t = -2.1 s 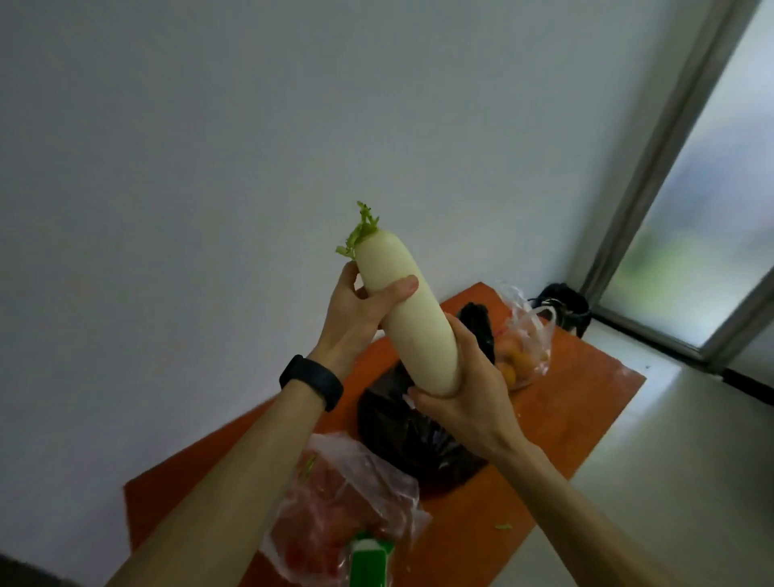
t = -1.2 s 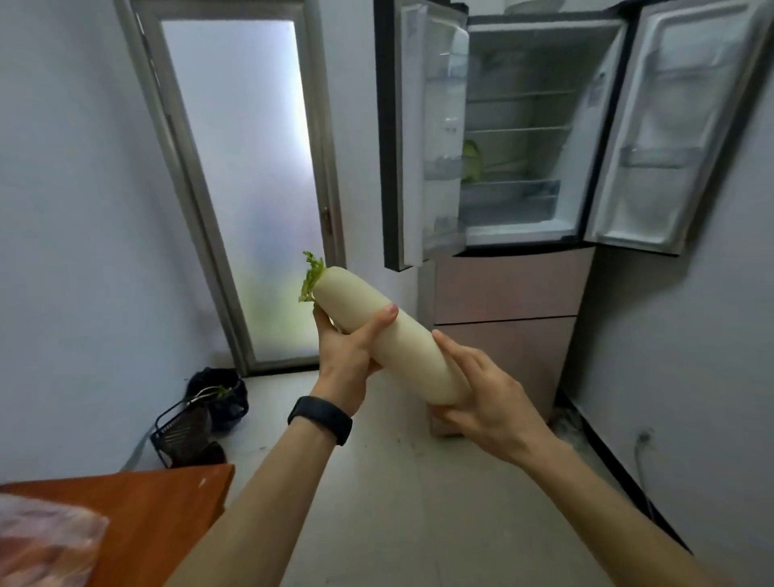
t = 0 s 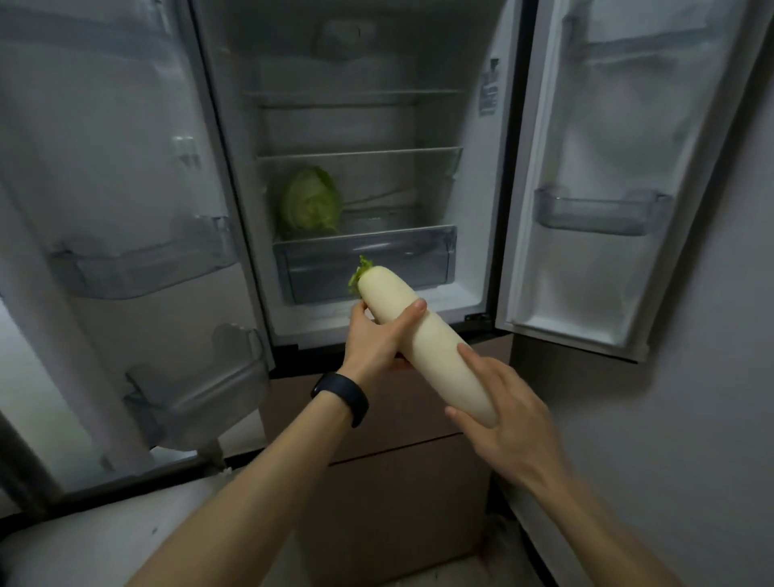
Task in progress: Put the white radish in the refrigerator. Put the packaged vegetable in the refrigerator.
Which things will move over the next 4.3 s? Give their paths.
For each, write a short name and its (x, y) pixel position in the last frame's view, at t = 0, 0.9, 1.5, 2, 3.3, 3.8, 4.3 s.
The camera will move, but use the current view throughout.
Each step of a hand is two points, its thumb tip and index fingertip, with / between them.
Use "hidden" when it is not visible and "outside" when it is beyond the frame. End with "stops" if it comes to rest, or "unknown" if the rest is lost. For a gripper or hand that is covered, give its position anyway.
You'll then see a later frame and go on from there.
white radish: (428, 344) (417, 195) (414, 195) (419, 199) hidden hidden hidden
left hand: (424, 301)/(382, 295) (396, 221)/(392, 215) (393, 225)/(391, 221) (392, 226)/(390, 223) outside unknown
right hand: (446, 411)/(466, 342) (417, 210)/(430, 189) (412, 206)/(428, 198) (428, 216)/(433, 200) outside unknown

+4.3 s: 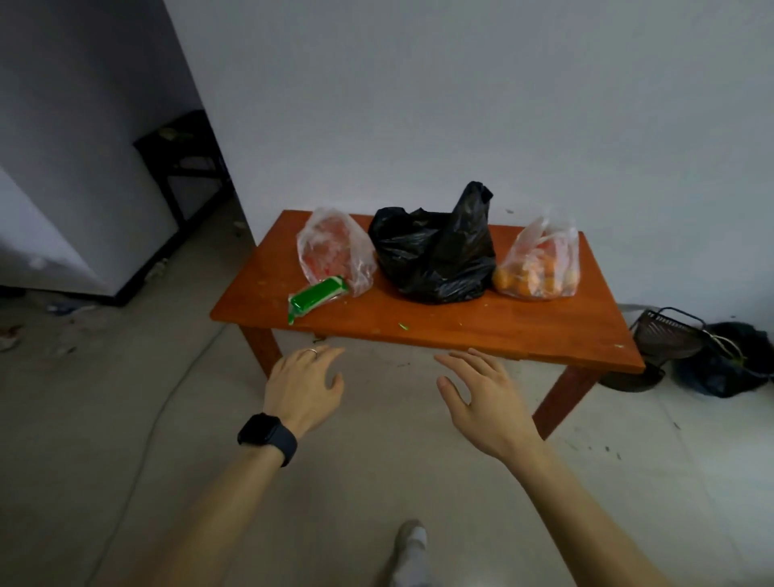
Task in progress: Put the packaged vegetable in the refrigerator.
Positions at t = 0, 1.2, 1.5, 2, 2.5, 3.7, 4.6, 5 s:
green and white vegetable packet: (317, 297) (325, 290) (317, 289) (372, 279) (621, 511) hidden hidden hidden
left hand: (339, 374)/(340, 345) (318, 305)/(314, 278) (314, 294)/(313, 274) (366, 280)/(372, 268) (623, 496)/(657, 495) unknown
right hand: (441, 377)/(438, 353) (343, 312)/(359, 297) (344, 311)/(360, 297) (382, 269)/(391, 277) (636, 498)/(666, 515) unknown

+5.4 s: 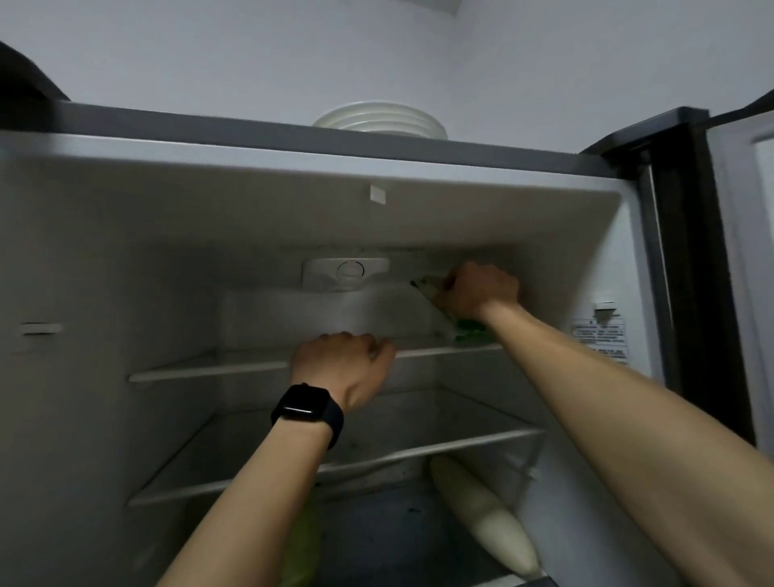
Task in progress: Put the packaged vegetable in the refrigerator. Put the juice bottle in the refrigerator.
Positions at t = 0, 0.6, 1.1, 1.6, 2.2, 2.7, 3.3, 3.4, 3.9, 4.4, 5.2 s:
green and white vegetable packet: (452, 310) (440, 334) (439, 337) (473, 325) (473, 325) hidden hidden hidden hidden hidden hidden
left hand: (382, 340)/(369, 358) (382, 335)/(365, 358) (379, 336)/(362, 365) (390, 357)/(382, 345) unknown
right hand: (427, 295)/(449, 290) (454, 324)/(471, 321) (451, 309)/(460, 320) (503, 370)/(492, 347) unknown

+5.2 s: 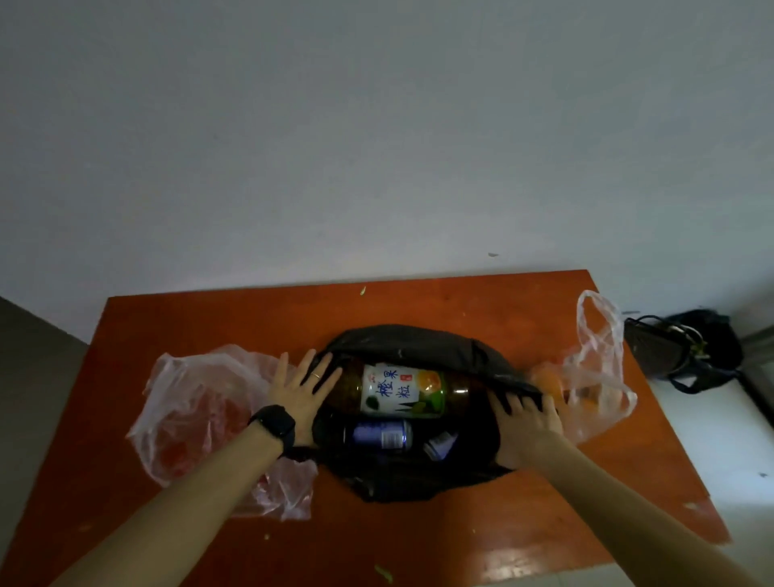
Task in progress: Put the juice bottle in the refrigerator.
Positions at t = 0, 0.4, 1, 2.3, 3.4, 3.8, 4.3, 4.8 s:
orange juice bottle: (403, 392) (403, 392) (403, 392) (395, 385) (430, 345) (619, 315) outside hidden
black plastic bag: (411, 418) (398, 421) (403, 412) (398, 403) (382, 436) (463, 493) (463, 493) hidden
left hand: (332, 440)/(339, 363) (341, 406)/(342, 339) (353, 326)/(356, 316) (304, 358)/(322, 330) (382, 365)/(383, 314) (663, 415)/(682, 228) unknown
right hand: (491, 448)/(490, 385) (477, 403)/(484, 360) (488, 355)/(488, 353) (375, 387)/(373, 352) (415, 350)/(459, 294) outside/(744, 278) unknown

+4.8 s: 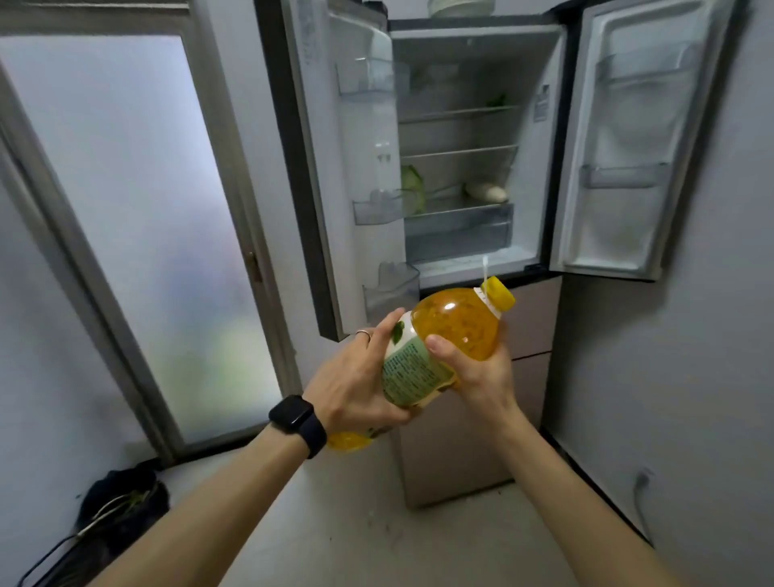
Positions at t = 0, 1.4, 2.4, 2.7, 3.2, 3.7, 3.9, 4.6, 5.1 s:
orange juice bottle: (418, 361) (522, 135) (512, 127) (510, 125) (495, 128) (491, 127) (494, 126) (507, 128) (507, 128)
left hand: (422, 407)/(404, 307) (502, 164)/(510, 114) (499, 148)/(505, 106) (484, 135)/(484, 105) (479, 135)/(485, 105) (477, 136)/(484, 106) (477, 138)/(484, 106) (500, 183)/(492, 161) (461, 283)/(440, 269)
right hand: (431, 341)/(455, 306) (545, 121)/(558, 108) (512, 127)/(540, 112) (513, 127)/(527, 115) (492, 132)/(502, 120) (487, 131)/(495, 118) (488, 137)/(498, 118) (528, 173)/(525, 163) (489, 263)/(476, 255)

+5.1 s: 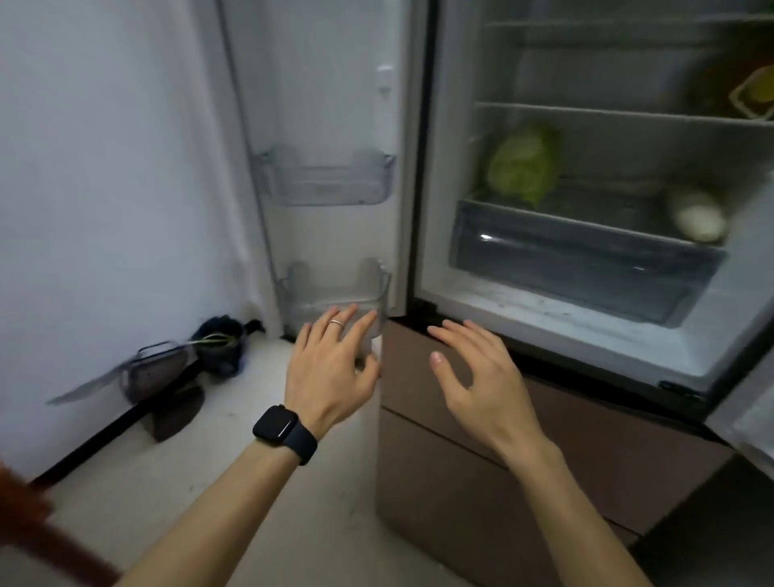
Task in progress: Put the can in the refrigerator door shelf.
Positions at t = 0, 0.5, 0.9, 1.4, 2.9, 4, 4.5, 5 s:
left hand: (370, 358)/(368, 316) outside unknown
right hand: (435, 355)/(430, 325) outside outside outside outside outside outside outside

